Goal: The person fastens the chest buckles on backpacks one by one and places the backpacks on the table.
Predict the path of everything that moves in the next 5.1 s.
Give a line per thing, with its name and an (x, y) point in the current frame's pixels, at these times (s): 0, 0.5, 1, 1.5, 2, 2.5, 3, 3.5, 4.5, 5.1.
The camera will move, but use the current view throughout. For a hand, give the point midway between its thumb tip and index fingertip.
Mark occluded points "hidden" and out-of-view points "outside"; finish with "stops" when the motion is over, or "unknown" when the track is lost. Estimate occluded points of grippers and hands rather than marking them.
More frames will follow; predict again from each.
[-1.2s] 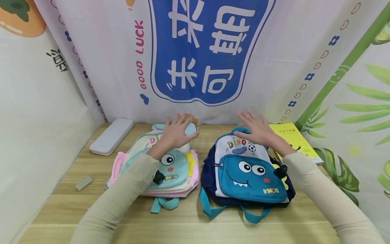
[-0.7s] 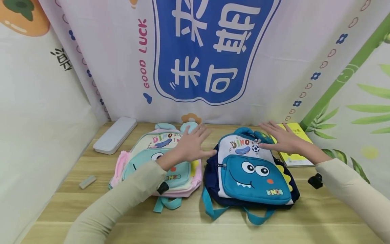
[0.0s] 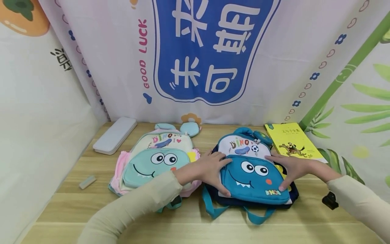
navy and teal dinosaur backpack: (250, 171) (244, 160) (242, 155) (241, 155) (243, 152) (241, 149) (241, 146) stops
left hand: (226, 174) (220, 163) (218, 159) (219, 160) (220, 162) (220, 161) (223, 161) (226, 160) (228, 160) (231, 160)
right hand: (266, 171) (258, 159) (259, 154) (264, 162) (267, 149) (264, 133) (259, 127) (254, 122) (245, 122) (238, 120)

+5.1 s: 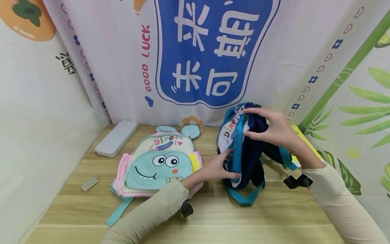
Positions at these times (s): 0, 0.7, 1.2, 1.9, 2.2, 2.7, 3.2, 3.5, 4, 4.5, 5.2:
navy and teal dinosaur backpack: (244, 146) (235, 146) (230, 146) (221, 144) (217, 144) (211, 146) (210, 149) (210, 150) (218, 152) (227, 155) (235, 155)
left hand: (232, 161) (221, 140) (212, 123) (200, 123) (195, 122) (186, 124) (183, 131) (184, 134) (190, 142) (198, 150) (204, 158)
right hand: (239, 122) (214, 123) (209, 121) (214, 127) (221, 136) (224, 152) (228, 163) (228, 167) (234, 168) (242, 168) (250, 168)

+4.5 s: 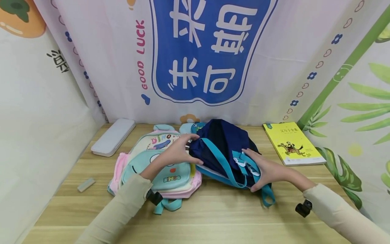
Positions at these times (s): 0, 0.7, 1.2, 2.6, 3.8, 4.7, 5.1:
navy and teal dinosaur backpack: (225, 153) (233, 153) (237, 152) stops
left hand: (196, 148) (202, 157) (206, 159) (205, 158) (247, 148) (243, 155) (244, 155)
right hand: (240, 167) (248, 166) stops

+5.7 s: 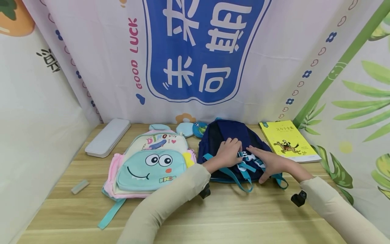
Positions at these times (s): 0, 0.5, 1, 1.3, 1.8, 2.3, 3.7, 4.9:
left hand: (236, 155) (229, 156) (224, 154) (223, 154) (223, 154) (223, 155) (224, 154) (226, 152)
right hand: (247, 164) (246, 165) (247, 163) (247, 162) (243, 163) (241, 159) (238, 155) (235, 151)

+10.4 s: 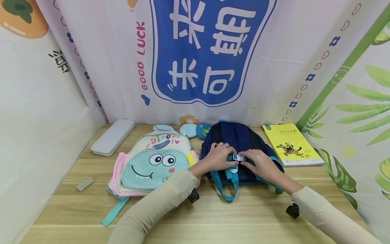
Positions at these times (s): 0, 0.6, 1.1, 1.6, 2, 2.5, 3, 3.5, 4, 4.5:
left hand: (232, 159) (235, 159) (231, 154) (204, 142) (181, 141) (155, 152) (137, 168) (129, 171) (131, 168) (132, 168)
right hand: (235, 159) (238, 159) (234, 154) (217, 142) (198, 142) (185, 156) (184, 170) (185, 171) (184, 167) (185, 166)

